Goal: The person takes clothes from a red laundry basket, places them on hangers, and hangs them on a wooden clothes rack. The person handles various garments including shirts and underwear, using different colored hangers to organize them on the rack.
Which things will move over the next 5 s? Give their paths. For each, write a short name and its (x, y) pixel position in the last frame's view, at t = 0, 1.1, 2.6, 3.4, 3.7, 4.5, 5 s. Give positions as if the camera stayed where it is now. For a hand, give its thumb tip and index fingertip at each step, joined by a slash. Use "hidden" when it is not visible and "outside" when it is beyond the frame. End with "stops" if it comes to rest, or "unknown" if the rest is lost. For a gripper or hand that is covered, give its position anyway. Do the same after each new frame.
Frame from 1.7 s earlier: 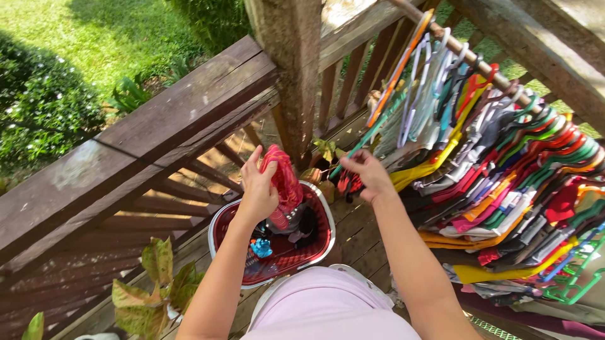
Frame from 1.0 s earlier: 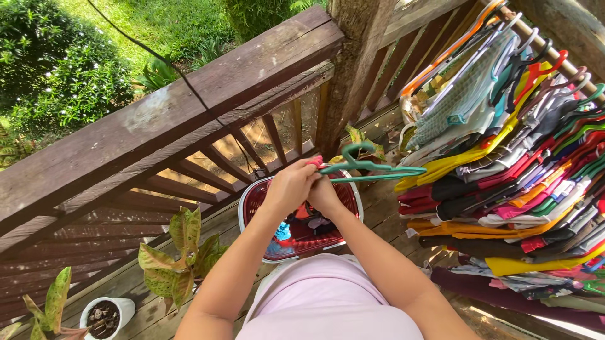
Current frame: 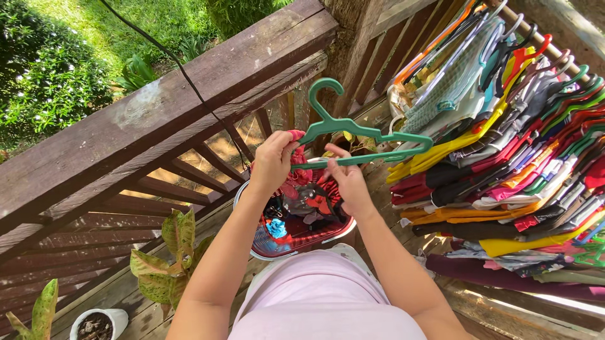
red striped shirt: (297, 165) (307, 165) (374, 164) (413, 172) (421, 172) (434, 166) (408, 160)
dark green plastic hanger: (345, 132) (331, 136) (353, 134) (411, 151) (433, 150) (465, 156) (448, 137)
black and neon red underwear: (321, 204) (330, 217) (436, 213) (481, 250) (440, 225) (473, 223) (469, 217)
left hand: (293, 142)/(297, 132) (309, 134)/(311, 125) (339, 139)/(343, 134) (397, 152)/(412, 143) (419, 150)/(434, 125) (368, 95)/(368, 96) (317, 81)/(314, 80)
right hand: (330, 162)/(328, 154) (324, 181)/(328, 172) (442, 182)/(446, 171) (461, 207)/(466, 202) (461, 194)/(461, 182) (505, 198)/(504, 185) (489, 180)/(492, 170)

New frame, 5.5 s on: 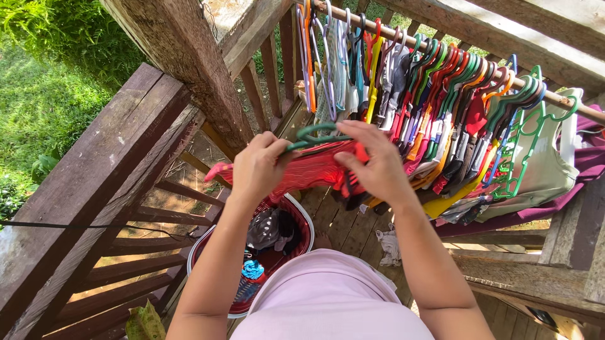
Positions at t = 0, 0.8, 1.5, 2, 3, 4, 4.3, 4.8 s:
red striped shirt: (307, 170) (307, 160) (282, 140) (356, 181) (292, 130) (371, 164) (358, 176) (373, 142)
dark green plastic hanger: (314, 141) (330, 140) (317, 145) (313, 135) (305, 136) (318, 174) (302, 190) (320, 159)
black and neon red underwear: (351, 187) (327, 185) (284, 180) (292, 183) (293, 196) (288, 199) (286, 189) (306, 195)
left hand: (297, 153)/(288, 148) (308, 178)/(311, 168) (277, 168)/(268, 165) (270, 186)/(265, 183) (312, 174)/(318, 170) (308, 162)/(299, 167) (294, 141)/(294, 152) (310, 173)/(302, 159)
right hand: (338, 155)/(340, 129) (330, 142)/(333, 136) (314, 165)/(321, 141) (314, 151)/(319, 131) (341, 141)/(310, 136) (305, 196)/(304, 170) (295, 204)/(295, 182) (310, 172)/(312, 155)

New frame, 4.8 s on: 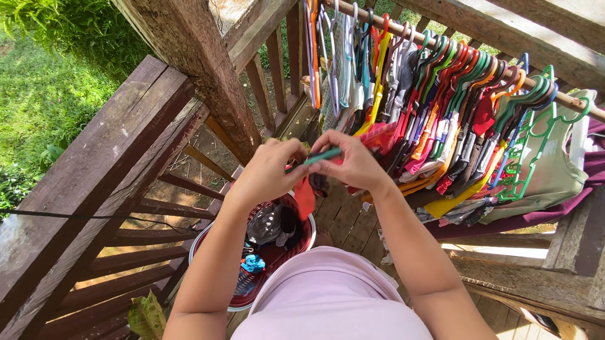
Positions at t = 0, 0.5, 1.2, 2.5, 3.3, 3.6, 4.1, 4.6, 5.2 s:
red striped shirt: (378, 139) (291, 228) (337, 168) (320, 81) (318, 76) stops
dark green plastic hanger: (323, 156) (321, 144) (354, 124) (335, 33) (336, 16) stops
black and neon red underwear: (307, 192) (321, 165) (361, 136) hidden hidden hidden hidden hidden hidden
blue underwear: (252, 263) (252, 263) (252, 263) (252, 263) (252, 263) (252, 263) (252, 263) (252, 263) (271, 247)
black underwear with teal stripes: hidden hidden hidden hidden hidden hidden (239, 224) (239, 224) (260, 233)
gray garment: (265, 224) (265, 224) (265, 224) (265, 224) (265, 224) (265, 224) (265, 224) (265, 224) (265, 208)
left hand: (313, 170)/(305, 155) (325, 157)/(312, 147) (336, 79)/(329, 76) (310, 66)/(304, 71) (285, 96)/(281, 85) (232, 166)/(230, 159) (244, 252)/(242, 250) (261, 240)/(254, 221) (272, 242)/(265, 241)
right hand: (312, 168)/(315, 151) (320, 174)/(329, 180) (347, 166)/(346, 162) (330, 63)/(338, 49) (300, 81)/(302, 62) (253, 140)/(246, 128) (276, 204)/(272, 198) (291, 213)/(273, 198) (266, 236)/(263, 222)

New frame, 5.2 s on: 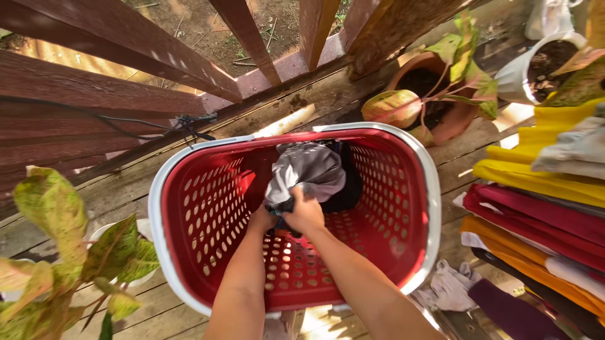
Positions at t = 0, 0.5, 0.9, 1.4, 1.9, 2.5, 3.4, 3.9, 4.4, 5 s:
blue underwear: (274, 215) (215, 270) (202, 307) outside hidden hidden hidden hidden hidden hidden
orange underwear: (293, 233) (220, 246) (185, 250) (263, 330) hidden hidden hidden hidden hidden hidden
black underwear with teal stripes: (280, 206) (222, 284) outside outside hidden hidden hidden hidden hidden hidden
gray garment: (307, 172) (241, 209) (313, 317) stops
left hand: (282, 216)/(273, 204) (212, 277)/(199, 259) (161, 329)/(165, 291) outside/(259, 300) unknown
right hand: (285, 216)/(294, 192) (232, 287)/(247, 225) (256, 271)/(262, 248) outside unknown

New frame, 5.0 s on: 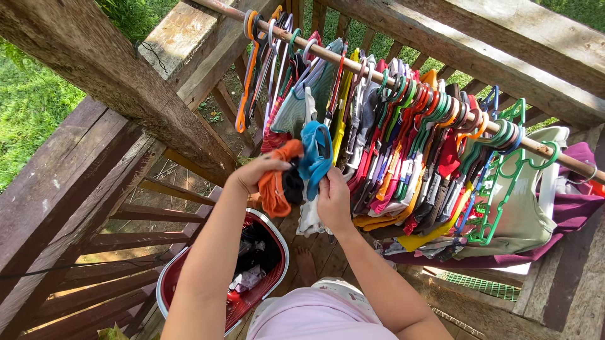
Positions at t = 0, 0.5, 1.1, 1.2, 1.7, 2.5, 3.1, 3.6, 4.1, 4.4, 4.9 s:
blue underwear: (315, 156) (315, 150) (312, 91) (312, 85) (308, 88) stops
orange underwear: (275, 181) (277, 194) (261, 200) (259, 200) (263, 177) (274, 180) (290, 182) (289, 172) (283, 188) (247, 163) (273, 180)
black underwear with teal stripes: (293, 182) (289, 181) (271, 185) (268, 185) (269, 157) (230, 189) (280, 213) (295, 216) (241, 207) (248, 213) (252, 214)
black hanger with pale garment: (315, 146) (317, 141) (319, 81) (319, 75) (315, 77) stops
red plastic hanger: (339, 71) (339, 71) (339, 71) (339, 71) (339, 71) (339, 71) (339, 71) (339, 71) (339, 71) (339, 71) (324, 81)
left hand: (287, 164)/(299, 150) (279, 168)/(292, 162) (254, 174)/(268, 164) (251, 173)/(266, 161) (245, 152)/(258, 146) (219, 168)/(224, 178) (287, 202)/(282, 177) (298, 224)/(296, 208) (241, 175)/(265, 172) (260, 175)/(266, 174) (250, 180)/(258, 160)
right hand: (321, 175)/(317, 172) (317, 157)/(311, 146) (314, 99)/(317, 84) (314, 93)/(318, 80) (297, 129)/(298, 121) (288, 168)/(288, 170) (295, 161)/(290, 153) (288, 154)/(282, 150) (300, 213)/(291, 209) (317, 122)/(329, 108) (320, 104)/(322, 101)

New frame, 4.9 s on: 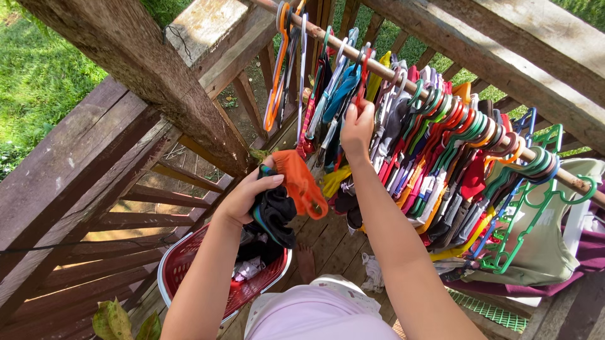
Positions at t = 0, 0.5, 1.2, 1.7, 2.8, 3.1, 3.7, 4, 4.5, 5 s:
orange underwear: (300, 181) (295, 151) (308, 171) (321, 182) (349, 126) (365, 142) (361, 139) (359, 118) (359, 101) (357, 102)
black underwear with teal stripes: (274, 212) (273, 193) (295, 221) (292, 240) (298, 215) (337, 190) (328, 185) (315, 176) (315, 181) (289, 174)
red plastic hanger: (362, 85) (327, 169) (325, 180) (330, 171) (368, 103) (387, 126) (372, 125) (390, 97) (371, 84) (370, 80)
left hand: (278, 179)/(286, 158) (281, 160)/(293, 130) (320, 196)/(307, 180) (312, 220)/(313, 188) (308, 195)/(303, 169) (349, 181)/(346, 142) (337, 160)/(327, 136) (319, 156)/(316, 135) (316, 152)/(322, 159) (258, 150)/(264, 167)
right hand: (352, 107)/(354, 104) (315, 192)/(320, 183) (317, 212)/(315, 193) (323, 197)/(324, 188) (359, 127)/(358, 120) (373, 157)/(369, 147) (359, 154)/(358, 145) (367, 123)/(365, 116) (358, 110)/(365, 105) (313, 170)/(315, 166)

